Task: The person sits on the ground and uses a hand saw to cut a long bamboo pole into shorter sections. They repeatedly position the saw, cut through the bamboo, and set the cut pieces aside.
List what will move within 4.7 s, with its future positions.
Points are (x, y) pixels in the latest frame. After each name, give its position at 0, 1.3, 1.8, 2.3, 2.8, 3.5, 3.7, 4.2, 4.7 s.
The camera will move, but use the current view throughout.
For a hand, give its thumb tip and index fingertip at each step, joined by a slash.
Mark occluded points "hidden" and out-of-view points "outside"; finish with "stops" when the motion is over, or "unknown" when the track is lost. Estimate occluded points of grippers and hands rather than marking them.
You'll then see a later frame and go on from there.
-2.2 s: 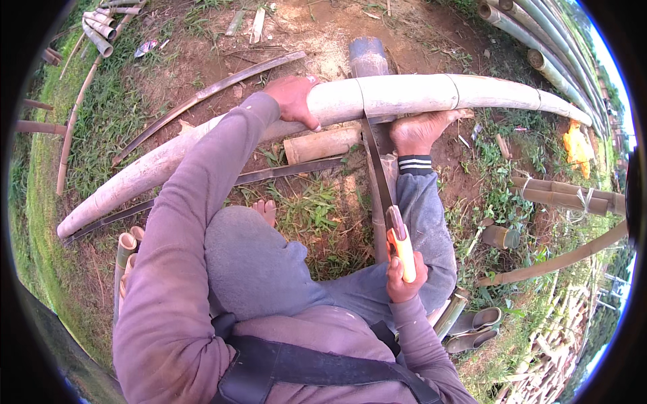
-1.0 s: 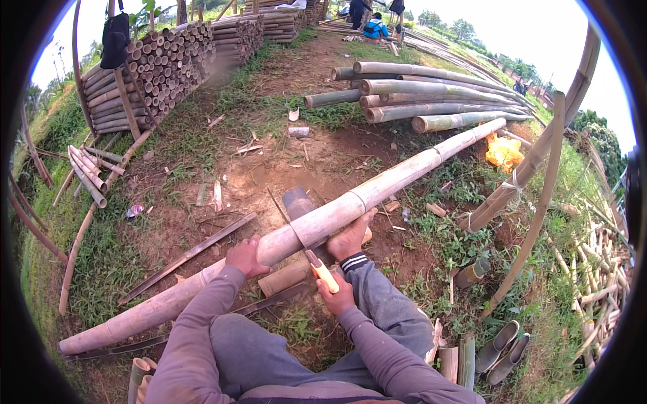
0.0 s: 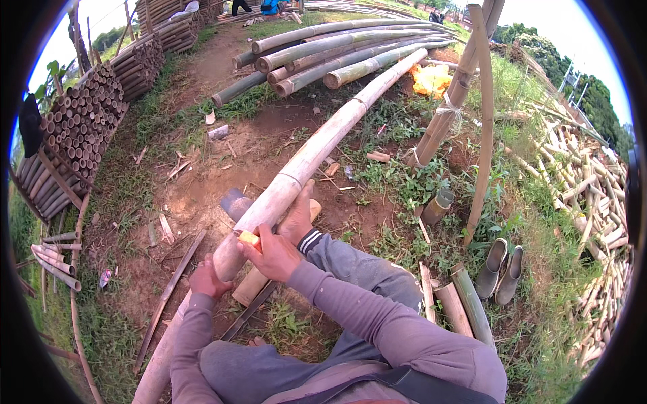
hand saw with orange handle: (243, 234) (285, 261) (293, 265) (251, 244) stops
long pale bamboo pole: (271, 202) (253, 223) (254, 222) (258, 218) (268, 205) (261, 214) stops
right hand: (242, 248)/(258, 239) (303, 268)/(309, 268) (316, 281)/(322, 278) (263, 259)/(273, 255) stops

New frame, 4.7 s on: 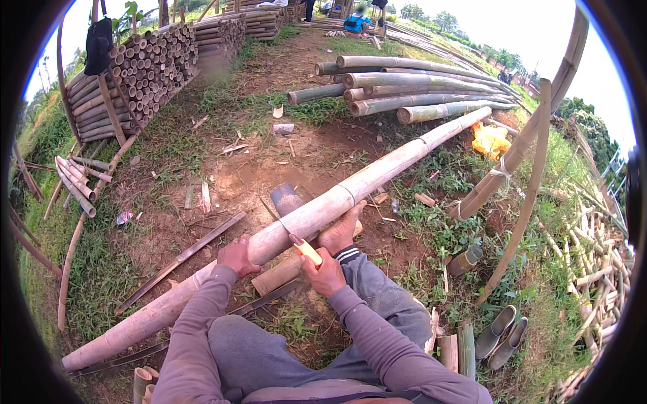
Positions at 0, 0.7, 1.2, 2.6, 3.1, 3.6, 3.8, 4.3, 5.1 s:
hand saw with orange handle: (295, 239) (295, 239) (296, 240) (306, 235) (298, 233) (297, 232) (340, 282) (332, 285) (332, 287)
long pale bamboo pole: (308, 216) (309, 216) (309, 217) (322, 214) (312, 216) stops
right hand: (302, 257)/(313, 258) (303, 257)/(312, 258) (302, 257)/(312, 258) (315, 249)/(325, 252) (312, 248)/(318, 253) (310, 248)/(317, 254) (356, 304)/(359, 305) (346, 314)/(352, 313) (344, 315)/(351, 314)

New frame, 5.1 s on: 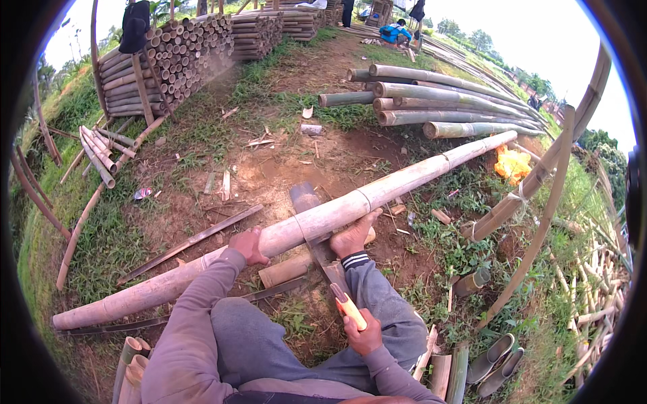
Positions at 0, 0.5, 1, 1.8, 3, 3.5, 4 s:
hand saw with orange handle: (337, 288) (334, 289) (331, 280) (327, 259) (318, 245) (318, 248) (314, 235)
left hand: (268, 263)/(255, 231) (268, 264)/(255, 231) (266, 261)/(254, 229) (270, 259)/(262, 231) (269, 259)/(262, 226) (274, 261)/(269, 222) (269, 261)/(265, 226)
right hand: (344, 318)/(351, 317) (343, 319)/(350, 319) (343, 310)/(353, 299) (340, 279)/(345, 283) (329, 269)/(332, 272) (327, 271)/(330, 275) (324, 253)/(329, 261)

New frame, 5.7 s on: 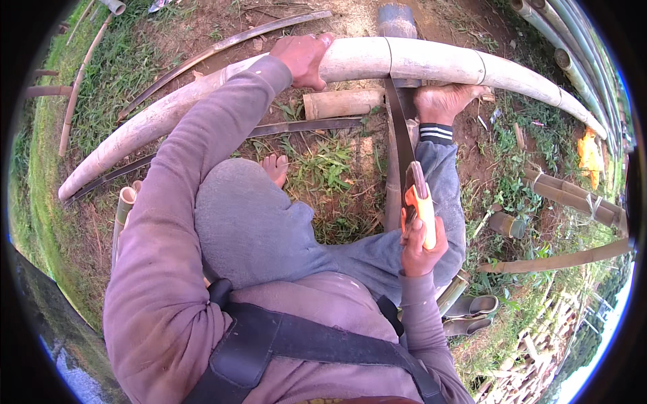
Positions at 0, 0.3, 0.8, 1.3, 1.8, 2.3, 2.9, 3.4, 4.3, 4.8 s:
hand saw with orange handle: (412, 172) (411, 141) (412, 144) (411, 150) (412, 169) (412, 159) (352, 144) stops
long pale bamboo pole: (417, 60) (414, 58) (410, 57) (416, 52) (410, 53) (408, 52) outside stops
cut pale bamboo section: hidden hidden hidden hidden hidden hidden (193, 108) (219, 95) (111, 262) (157, 349)
left hand: (319, 84)/(324, 40) (320, 78)/(322, 37) (319, 77)/(326, 31) (315, 81)/(322, 34) (317, 81)/(325, 38) (320, 82)/(328, 36) (311, 102)/(322, 49) (132, 128)/(97, 126) (89, 276)/(85, 238) (149, 352)/(149, 340)
right hand: (415, 215)/(413, 215) (416, 173)/(413, 178) (414, 179)/(413, 184) (412, 179)/(411, 182) (411, 206)/(409, 211) (411, 187)/(409, 191) (368, 163)/(393, 144) (490, 73)/(479, 70) outside (139, 254)/(145, 241)

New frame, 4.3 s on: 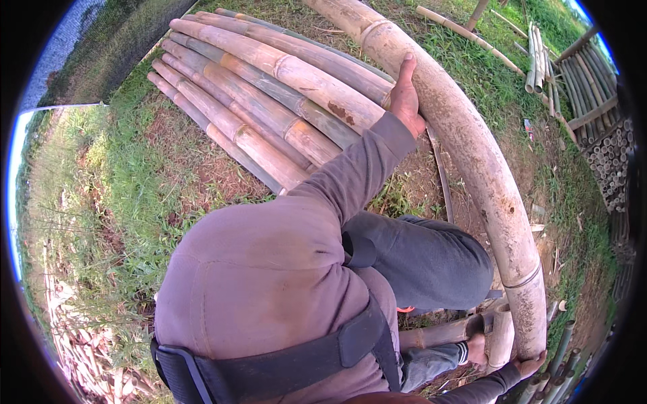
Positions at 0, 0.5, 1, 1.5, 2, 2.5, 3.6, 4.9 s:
long pale bamboo pole: (499, 341) (499, 341) (499, 341) (499, 341) outside outside (503, 254) (490, 211)
cut pale bamboo section: (460, 131) (294, 100) (253, 126) (316, 77) stops
left hand: (403, 54)/(425, 63) (224, 62)/(231, 65) (238, 109)/(221, 120) (475, 127)/(481, 123) (489, 305)/(517, 309) (482, 315)/(509, 313) (504, 136)/(504, 134) (460, 112)/(455, 117)
right hand: (547, 351)/(542, 343) (467, 173)/(452, 163) (466, 226)/(480, 211) (433, 307)/(433, 309) (415, 303)/(417, 304) (416, 306)/(415, 308) (507, 238)/(494, 225) (488, 300)/(516, 284)

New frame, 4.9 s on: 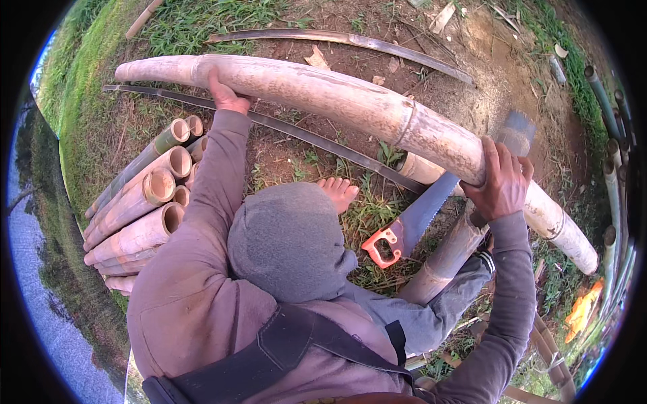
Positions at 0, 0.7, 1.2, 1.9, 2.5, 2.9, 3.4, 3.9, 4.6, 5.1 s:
long pale bamboo pole: (349, 104) (390, 143) (383, 166) (333, 131) (326, 130) (296, 115) (378, 121) stops
shorter split bamboo strip: (349, 38) (349, 38) (333, 68) (347, 80) (338, 50) stops
long thin bamboo strip: (278, 125) (278, 125) (278, 125) (278, 125) (278, 125) (278, 125) (278, 125) (262, 139) (256, 131) (217, 139)
left hand: (213, 64)/(229, 61) (315, 46)/(323, 18) (305, 53)/(310, 45) (302, 76)/(329, 71) (323, 182)/(324, 158) (325, 131)/(321, 120) (341, 119)/(326, 102) (298, 160)/(303, 150) (230, 129)/(246, 120) (309, 163)/(321, 151)
right hand: (470, 180)/(486, 135) (405, 179)/(428, 151) (413, 191)/(434, 165) (458, 195)/(478, 171) (380, 218)/(390, 195) (395, 183)/(411, 161) (380, 181)/(384, 167) (444, 190)/(470, 178) (375, 225)/(388, 211) (412, 217)/(425, 190)

